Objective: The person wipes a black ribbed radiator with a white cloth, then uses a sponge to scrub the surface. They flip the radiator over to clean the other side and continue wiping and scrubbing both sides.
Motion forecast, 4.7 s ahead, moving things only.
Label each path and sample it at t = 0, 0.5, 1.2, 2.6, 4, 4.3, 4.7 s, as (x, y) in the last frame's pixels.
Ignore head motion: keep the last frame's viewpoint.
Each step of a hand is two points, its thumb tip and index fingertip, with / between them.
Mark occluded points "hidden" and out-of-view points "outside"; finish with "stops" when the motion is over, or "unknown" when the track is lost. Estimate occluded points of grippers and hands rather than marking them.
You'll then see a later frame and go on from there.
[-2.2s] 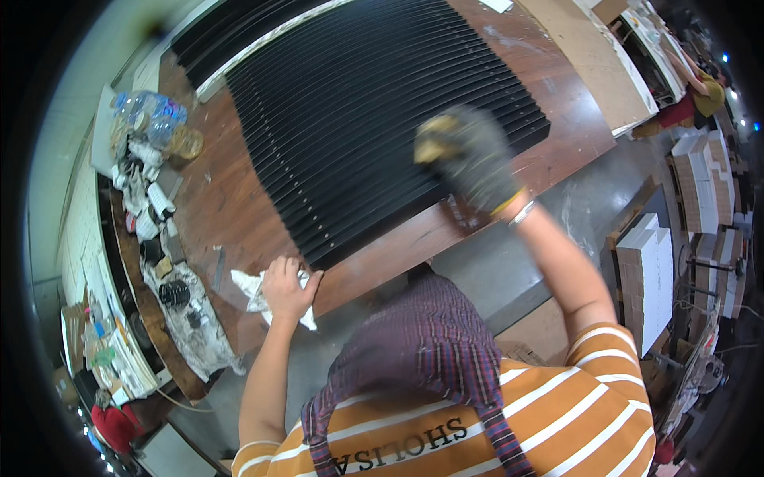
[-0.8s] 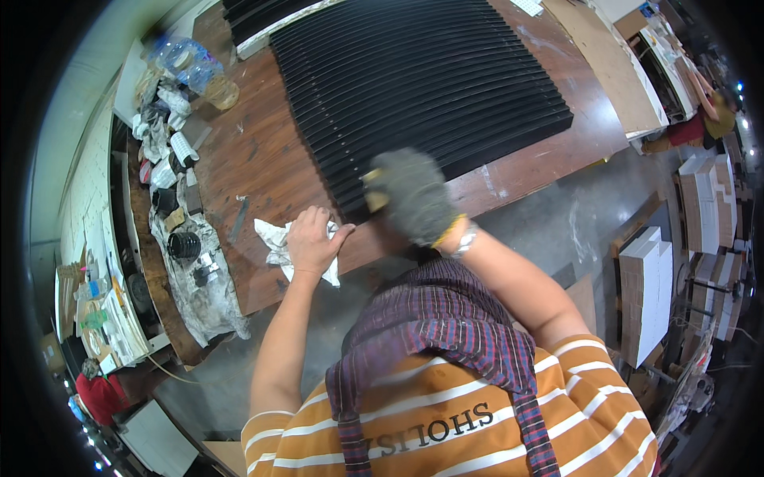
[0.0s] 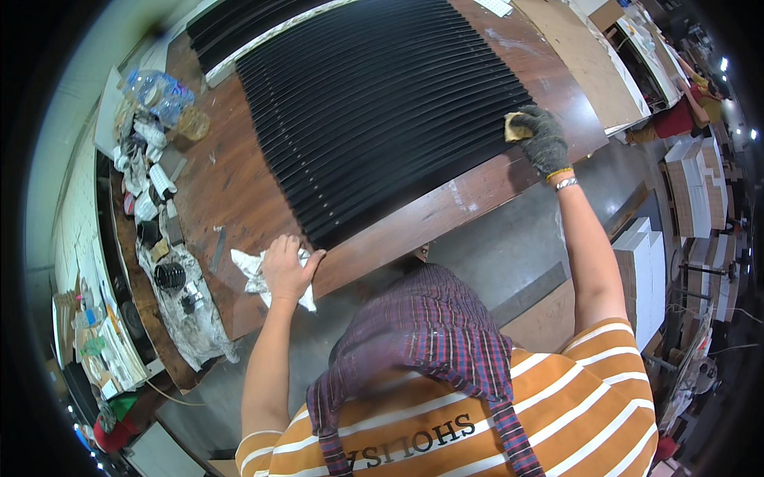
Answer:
yellow sponge with black-stained face: (517, 126) (448, 128) (569, 110) (382, 125) (221, 292) (213, 291) (210, 294)
white cloth: (263, 275) (264, 274) (260, 275) (265, 280) (220, 232) stops
left hand: (321, 253)/(299, 245) (313, 259)/(295, 253) (308, 264)/(288, 255) (329, 257)/(304, 249) (178, 309)/(172, 306) (150, 297)/(148, 293) (156, 300)/(153, 292)
right hand: (521, 135)/(514, 119) (462, 139)/(455, 129) (561, 120)/(558, 107) (389, 142)/(374, 116) (220, 281)/(216, 280) (212, 274)/(207, 278) (213, 276)/(203, 281)

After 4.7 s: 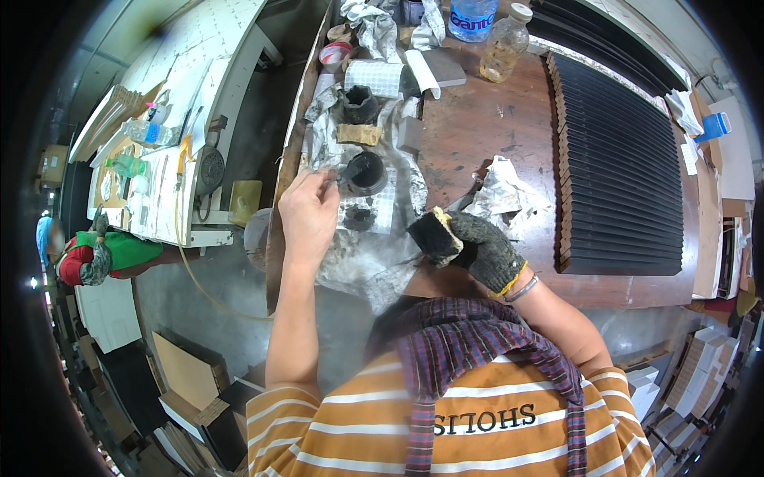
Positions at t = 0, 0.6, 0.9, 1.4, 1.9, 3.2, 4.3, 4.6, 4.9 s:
yellow sponge with black-stained face: (434, 236) (419, 213) (408, 181) (400, 181) (407, 177) (413, 190) (429, 188) (427, 196) (447, 201)
thin metal spatula blade: (347, 174) (349, 168) (338, 173) (381, 187) (384, 189) (400, 195) (386, 195) (389, 193) (357, 175)
left hand: (329, 186)/(331, 174) (330, 168)/(331, 158) (312, 181)/(316, 174) (363, 206)/(361, 189) (375, 216)/(371, 192) (383, 204)/(387, 205) (374, 210)/(381, 212) (375, 208)/(381, 211) (344, 187)/(352, 194)
right hand: (459, 224)/(434, 217) (442, 200)/(424, 201) (431, 172)/(409, 166) (422, 174)/(399, 169) (433, 168)/(408, 162) (437, 183)/(414, 177) (447, 189)/(425, 182) (442, 200)/(419, 190) (471, 197)/(444, 189)

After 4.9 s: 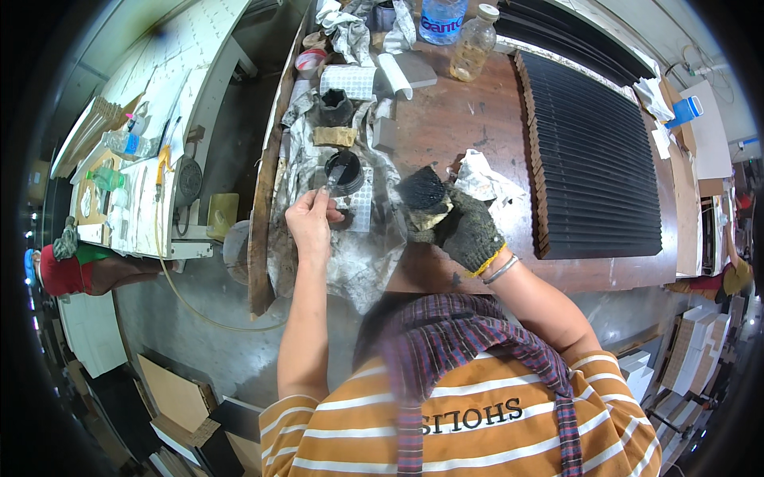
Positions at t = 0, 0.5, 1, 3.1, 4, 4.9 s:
yellow sponge with black-stained face: (424, 196) (548, 210) (608, 250) (579, 181) (590, 186) (644, 193)
white cloth: (482, 180) (482, 180) (482, 198) (487, 255) (489, 251) (491, 250)
left hand: (322, 189)/(330, 196) (461, 224)/(460, 180) (468, 188)/(467, 181) (519, 266)/(513, 241) (514, 259)/(509, 241) (503, 258)/(500, 239)
right hand: (446, 189)/(420, 184) (568, 211)/(545, 192) (615, 259)/(608, 233) (575, 185)/(582, 178) (583, 193)/(597, 185) (640, 192)/(649, 193)

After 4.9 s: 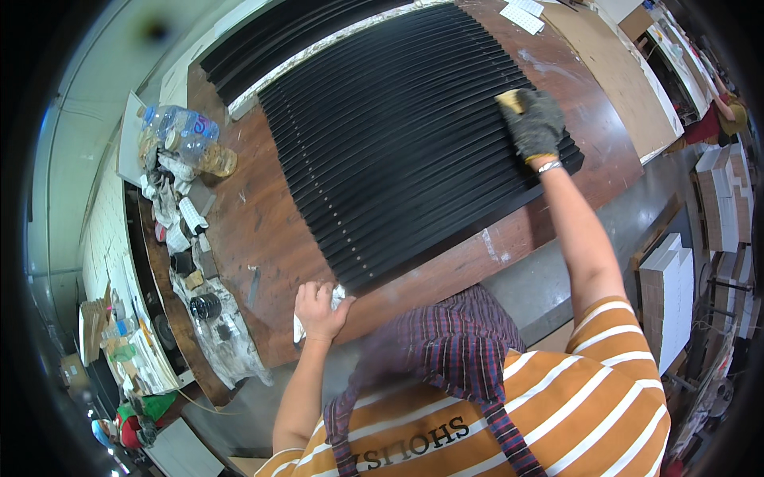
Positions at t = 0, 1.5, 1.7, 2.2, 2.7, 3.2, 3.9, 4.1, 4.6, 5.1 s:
yellow sponge with black-stained face: (510, 101) (336, 165) (398, 113) (439, 89) (269, 235) (288, 167) (291, 136) (288, 144) (286, 148) (290, 138)
right hand: (503, 105)/(519, 96) (345, 178)/(347, 154) (398, 125)/(409, 107) (435, 94)/(452, 79) (277, 241)/(278, 220) (297, 167)/(295, 149) (300, 142)/(295, 123) (294, 152)/(289, 135) (294, 154)/(286, 136) (298, 146)/(286, 130)

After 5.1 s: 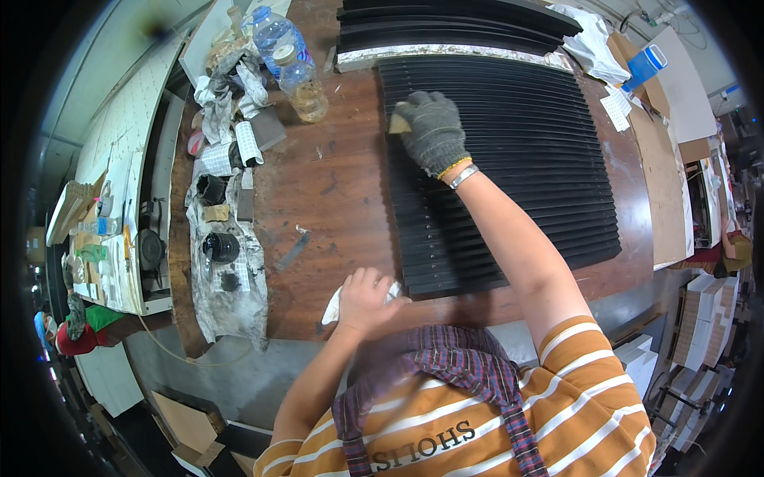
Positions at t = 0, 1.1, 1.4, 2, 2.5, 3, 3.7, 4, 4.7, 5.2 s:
yellow sponge with black-stained face: (400, 120) (418, 164) (387, 182) (414, 208) (592, 200) (457, 228) (622, 202) (523, 206) (543, 165) (533, 148)
left hand: (405, 300)/(388, 283) (404, 298)/(389, 282) (405, 297)/(388, 282) (403, 293)/(388, 276) (392, 293)/(380, 277) (383, 296)/(371, 277) (382, 297)/(366, 277) (380, 297)/(364, 277) (376, 304)/(365, 278) (378, 305)/(364, 281)
right hand: (405, 132)/(400, 110) (418, 180)/(419, 158) (398, 192)/(400, 172) (419, 219)/(430, 202) (586, 199)/(598, 198) (459, 245)/(469, 220) (613, 200)/(626, 199) (525, 223)/(535, 199) (541, 177)/(549, 160) (536, 160)/(544, 142)

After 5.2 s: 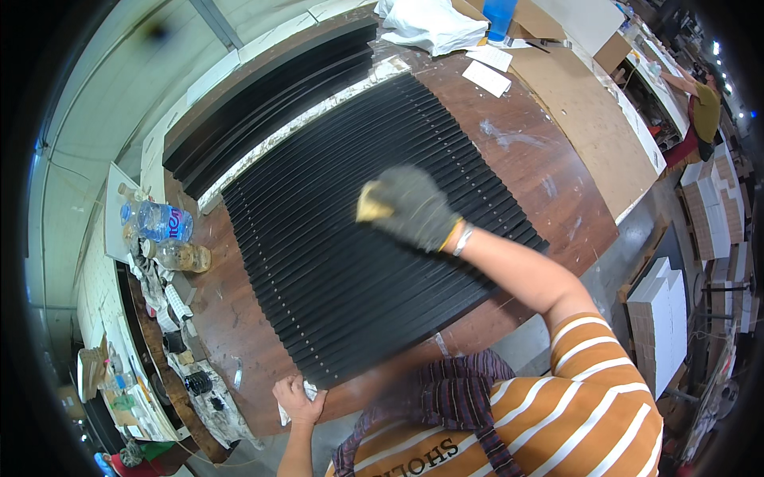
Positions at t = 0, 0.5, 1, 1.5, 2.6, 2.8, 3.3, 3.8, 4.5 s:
yellow sponge with black-stained face: (371, 204) (465, 114) (470, 106) (391, 149) (340, 187) (371, 179) (344, 276) (421, 294) (368, 218)
white cloth: (295, 399) (296, 401) (296, 402) (297, 403) (298, 397) (298, 398) (278, 387) stops
left hand: (325, 390)/(302, 377) (327, 391)/(302, 378) (329, 392)/(303, 379) (330, 393)/(305, 380) (331, 387)/(308, 375) (333, 386)/(310, 374) (309, 356)/(290, 326) (412, 315)/(402, 270) (364, 220)/(377, 208)
right hand: (381, 214)/(382, 189) (451, 126)/(464, 113) (456, 112)/(471, 105) (385, 157)/(399, 145) (344, 197)/(341, 182) (374, 188)/(373, 171) (367, 269)/(340, 257) (442, 313)/(438, 292) (534, 213)/(538, 200)

